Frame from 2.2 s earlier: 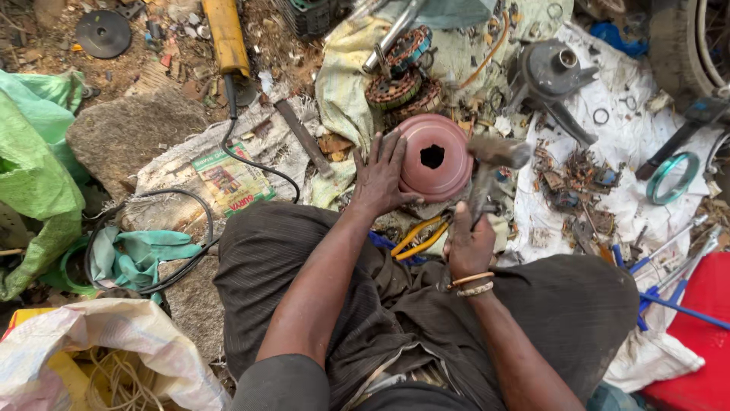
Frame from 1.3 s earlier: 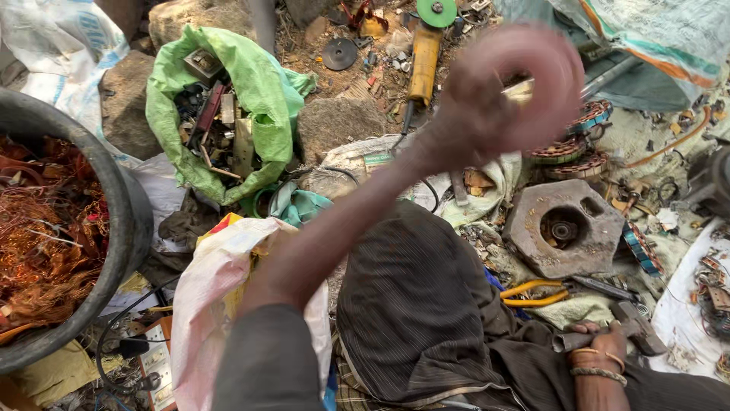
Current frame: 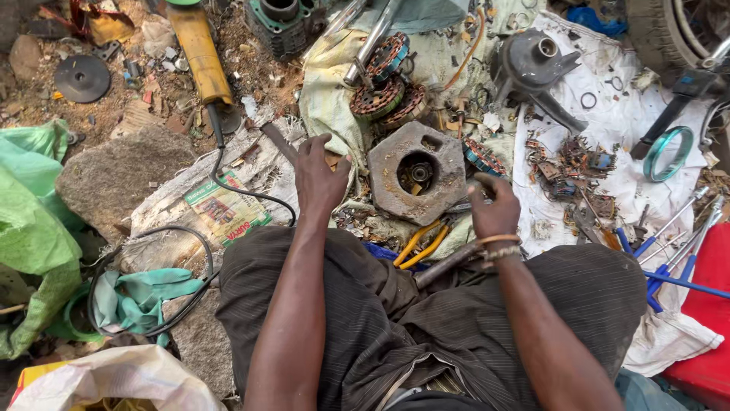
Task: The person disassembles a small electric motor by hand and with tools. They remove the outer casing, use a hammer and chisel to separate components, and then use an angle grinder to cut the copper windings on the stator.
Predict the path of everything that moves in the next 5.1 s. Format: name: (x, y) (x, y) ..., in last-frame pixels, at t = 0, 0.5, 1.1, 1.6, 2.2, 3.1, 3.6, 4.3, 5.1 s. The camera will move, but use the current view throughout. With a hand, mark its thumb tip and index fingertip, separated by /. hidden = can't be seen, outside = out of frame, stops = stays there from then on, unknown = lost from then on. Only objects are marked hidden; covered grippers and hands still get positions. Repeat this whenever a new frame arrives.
metal-handled hammer: (456, 259) (456, 259) (456, 259) (456, 259) (456, 259) (467, 250) (482, 246) (478, 233) (548, 131)
flat steel chisel: (285, 146) (285, 146) (285, 146) (293, 156) (335, 107) (382, 127) (383, 129) (397, 129) (405, 131)
left hand: (346, 161)/(326, 140) (350, 157)/(331, 137) (291, 122)/(281, 116) (303, 155)/(285, 144) (373, 113)/(359, 109) (407, 133)/(398, 124) (412, 134)/(399, 126) (417, 134)/(418, 120) (425, 131)/(428, 118)
right hand: (468, 194)/(472, 181) (426, 184)/(428, 181) (406, 157)/(406, 148) (403, 177)/(402, 147) (395, 169)/(400, 137) (455, 249)/(495, 230) (478, 235)/(485, 236) (479, 231)/(487, 223) (554, 152)/(552, 155)

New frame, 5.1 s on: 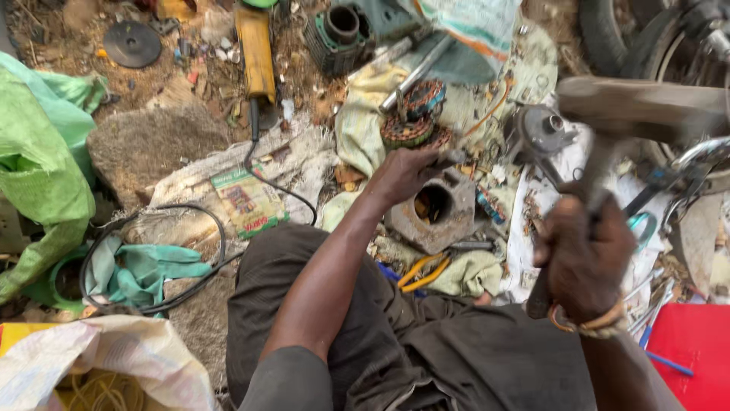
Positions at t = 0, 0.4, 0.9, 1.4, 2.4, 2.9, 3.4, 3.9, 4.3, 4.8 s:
metal-handled hammer: (591, 185) (510, 199) (508, 194) (505, 197) (511, 248) (469, 301) (452, 311) stops
flat steel chisel: (443, 163) (438, 163) (438, 160) (437, 157) (413, 145) (395, 153) (418, 163) (350, 153) (339, 160) (322, 168)
small pink metal fragment: (415, 180) (415, 180) (415, 180) (415, 180) (415, 180) (440, 194) (452, 219) (481, 236) (480, 233) (473, 236)
left hand: (443, 169)/(447, 158) (440, 170)/(444, 161) (439, 170)/(441, 161) (436, 166)/(438, 160) (421, 155)/(417, 145) (392, 133)/(392, 136) (411, 143)/(410, 145) (358, 146)/(348, 146) (343, 161)/(334, 159) (329, 167)/(317, 159)
right hand: (569, 207)/(564, 210) (504, 216)/(511, 230) (510, 201)/(515, 215) (494, 216)/(503, 236) (505, 251)/(495, 273) (464, 287)/(476, 278) (463, 224)/(455, 218) (488, 236)/(488, 227) (483, 236)/(486, 233) (482, 238)/(486, 237)

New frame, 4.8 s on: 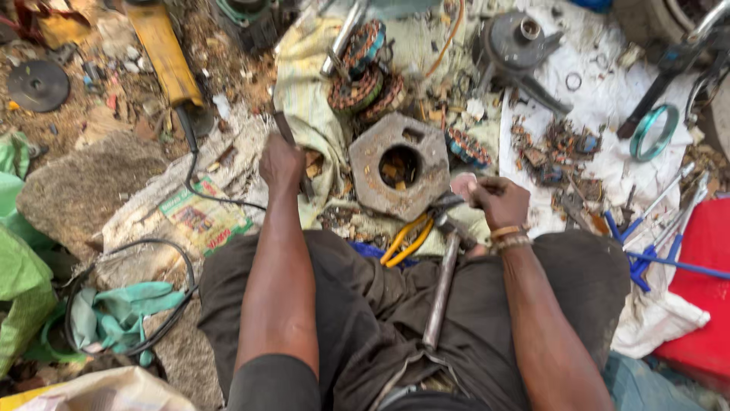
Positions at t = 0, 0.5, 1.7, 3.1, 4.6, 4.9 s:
small pink metal fragment: (463, 185) (480, 173) hidden hidden hidden hidden
copper-wound stator with blue rim: (469, 148) (469, 148) (469, 148) (469, 148) (447, 149) (423, 157)
left hand: (299, 149)/(286, 143) (304, 133)/(303, 135) (370, 123)/(371, 113) (243, 148)/(221, 144) (335, 164)/(324, 150) (334, 163)/(324, 151)
right hand: (476, 184)/(481, 181) (491, 173)/(494, 168) (448, 162)/(447, 157) (459, 206)/(457, 197) (450, 151)/(463, 143) (422, 174)/(435, 144)

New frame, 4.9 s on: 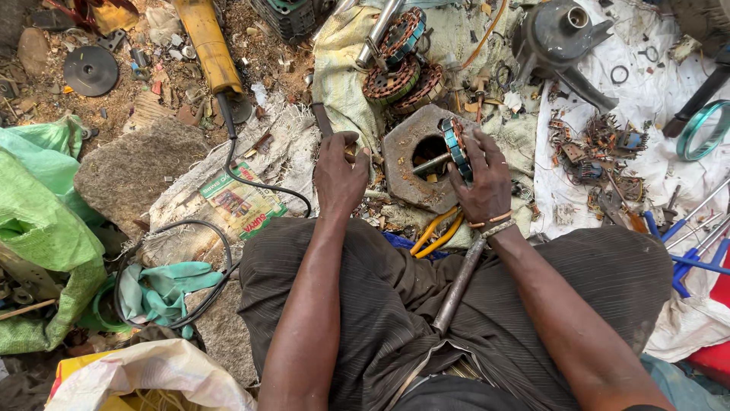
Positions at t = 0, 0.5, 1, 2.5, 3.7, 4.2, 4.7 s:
copper-wound stator with blue rim: (457, 151) (449, 161) (444, 153) stops
yellow angle grinder with green disc: (206, 41) (206, 41) (206, 41) (211, 35) (604, 209) (697, 197) outside
left hand: (365, 153)/(355, 141) (372, 150)/(362, 136) (372, 151)/(362, 138) (249, 74)/(200, 71) (510, 260)/(489, 183) (309, 202)/(305, 195) (563, 237)/(552, 209)
right hand: (452, 168)/(468, 138) (448, 194)/(470, 152) (418, 185)/(462, 136) (486, 273)/(483, 262) (537, 189)/(531, 157) unknown

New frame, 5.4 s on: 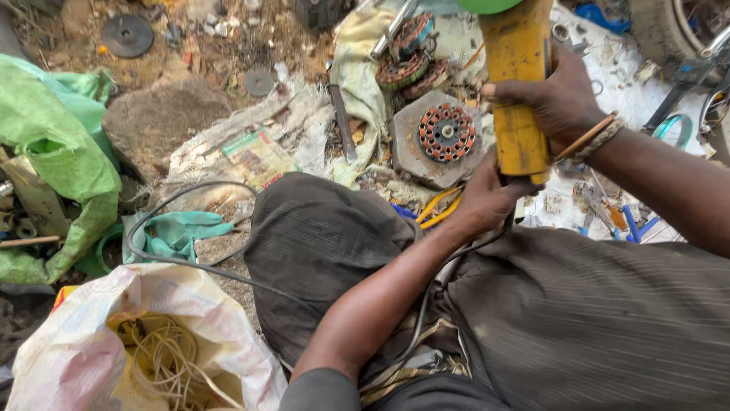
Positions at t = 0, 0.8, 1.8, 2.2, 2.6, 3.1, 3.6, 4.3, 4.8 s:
yellow angle grinder with green disc: (517, 74) (557, 123) (549, 123) (547, 124) (545, 125) (567, 117) (558, 129) (557, 135) (556, 136)
left hand: (542, 181)/(530, 146) (450, 284)/(443, 273) (429, 276)/(430, 274) (429, 277)/(430, 275) (432, 278)/(431, 273) (455, 173)/(428, 108) (441, 174)/(436, 109) (444, 174)/(429, 110) (443, 174)/(428, 111)
right hand: (492, 97)/(513, 56) (574, 164)/(567, 109) (566, 160)/(561, 105) (564, 162)/(558, 109) (561, 163)/(559, 113) (576, 160)/(584, 103) (567, 169)/(574, 115) (565, 175)/(569, 118) (563, 176)/(568, 122)

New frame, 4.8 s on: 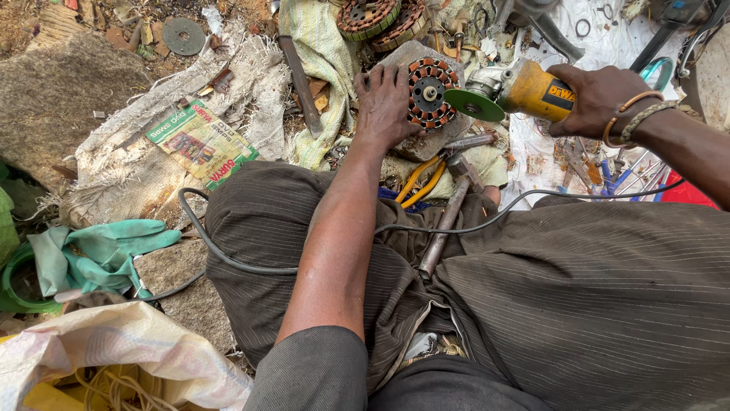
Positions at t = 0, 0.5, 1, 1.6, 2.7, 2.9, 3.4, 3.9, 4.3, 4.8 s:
yellow angle grinder with green disc: (542, 91) (562, 86) (552, 84) (547, 86) (561, 76) (556, 83) (552, 77) (549, 77) (568, 68) (556, 73)
left hand: (422, 139)/(402, 66) (434, 140)/(407, 56) (431, 134)/(413, 55) (426, 135)/(412, 55) (418, 132)/(431, 51) (429, 138)/(416, 53) (427, 135)/(418, 49) (427, 135)/(418, 47) (421, 125)/(441, 46) (435, 133)/(416, 47)
right hand: (548, 136)/(554, 74) (569, 132)/(576, 64) (560, 131)/(565, 64) (555, 132)/(560, 67) (565, 122)/(578, 56) (563, 126)/(567, 61) (561, 121)/(565, 55) (563, 120)/(561, 56) (572, 113)/(582, 51) (563, 118)/(568, 55)

